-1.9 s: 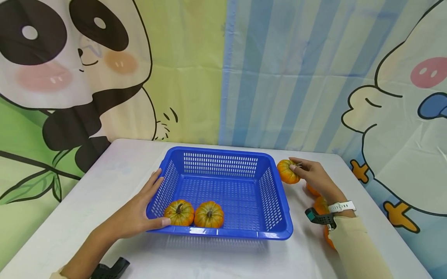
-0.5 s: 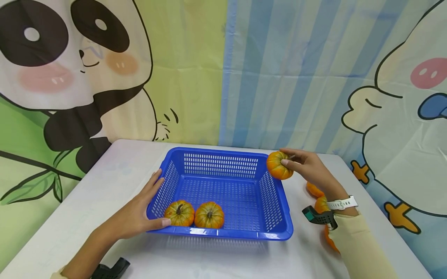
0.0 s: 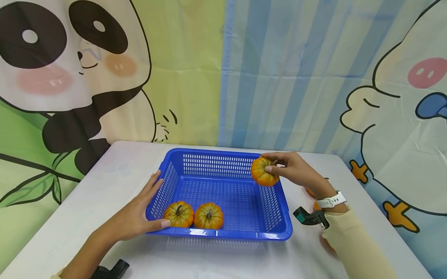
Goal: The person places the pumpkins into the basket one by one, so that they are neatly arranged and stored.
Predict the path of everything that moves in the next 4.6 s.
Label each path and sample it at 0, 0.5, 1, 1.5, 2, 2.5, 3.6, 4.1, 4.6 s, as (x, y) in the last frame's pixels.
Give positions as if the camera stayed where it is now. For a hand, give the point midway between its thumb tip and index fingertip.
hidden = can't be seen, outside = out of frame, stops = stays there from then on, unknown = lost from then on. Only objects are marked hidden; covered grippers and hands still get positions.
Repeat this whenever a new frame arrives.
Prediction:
small orange pumpkin: (265, 171) (256, 179) (249, 183) (244, 195) (242, 201) (238, 205) (238, 218) stops
right hand: (262, 163) (252, 171) (245, 176) (238, 188) (236, 195) (230, 201) (232, 216) (232, 214) (240, 206)

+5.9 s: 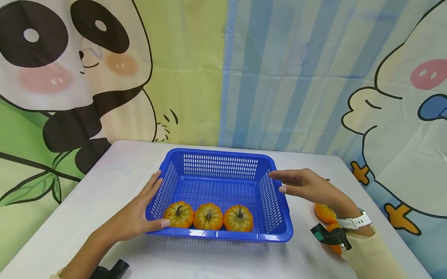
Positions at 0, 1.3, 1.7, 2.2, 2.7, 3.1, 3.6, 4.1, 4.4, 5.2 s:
small orange pumpkin: (339, 239) (339, 239) (339, 239) (339, 239) (339, 239) (341, 242) (342, 242) (341, 242) (338, 245) (324, 228)
right hand: (273, 183) (306, 192) (317, 197) (336, 205) (343, 221) (341, 221) (339, 224) (337, 232) (333, 233) (322, 217)

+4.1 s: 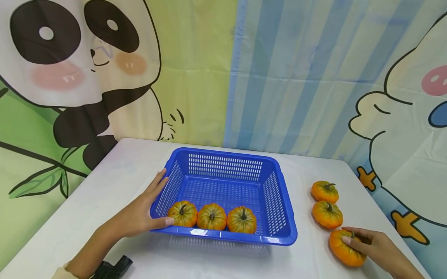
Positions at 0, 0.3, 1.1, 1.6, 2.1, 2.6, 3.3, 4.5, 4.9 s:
small orange pumpkin: (347, 247) (344, 249) (331, 232) (319, 211) (308, 197) (292, 187) (274, 175) (234, 170) (224, 173)
right hand: (342, 237) (338, 239) (326, 221) (317, 201) (306, 185) (290, 177) (271, 165) (229, 162) (216, 167)

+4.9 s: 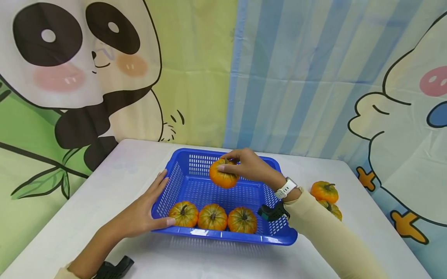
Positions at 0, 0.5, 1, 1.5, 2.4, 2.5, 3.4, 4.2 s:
small orange pumpkin: (224, 174) (215, 178) (207, 181) (201, 186) (189, 187) stops
right hand: (216, 167) (207, 172) (199, 177) (193, 183) (181, 185) stops

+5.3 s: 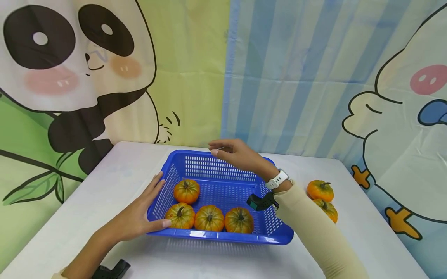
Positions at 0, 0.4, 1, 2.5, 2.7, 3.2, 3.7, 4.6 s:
right hand: (208, 149) (219, 154) (235, 164) (293, 183) (301, 186) (322, 193) (337, 197) (325, 201)

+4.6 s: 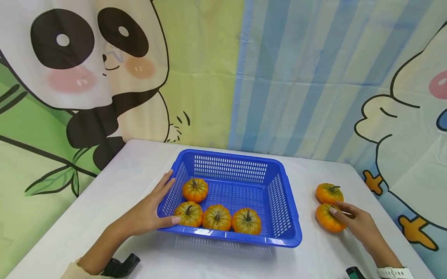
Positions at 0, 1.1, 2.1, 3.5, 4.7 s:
small orange pumpkin: (330, 218) (324, 218) (315, 205) (301, 179) (268, 168)
right hand: (335, 206) (325, 206) (316, 195) (302, 170) (267, 159)

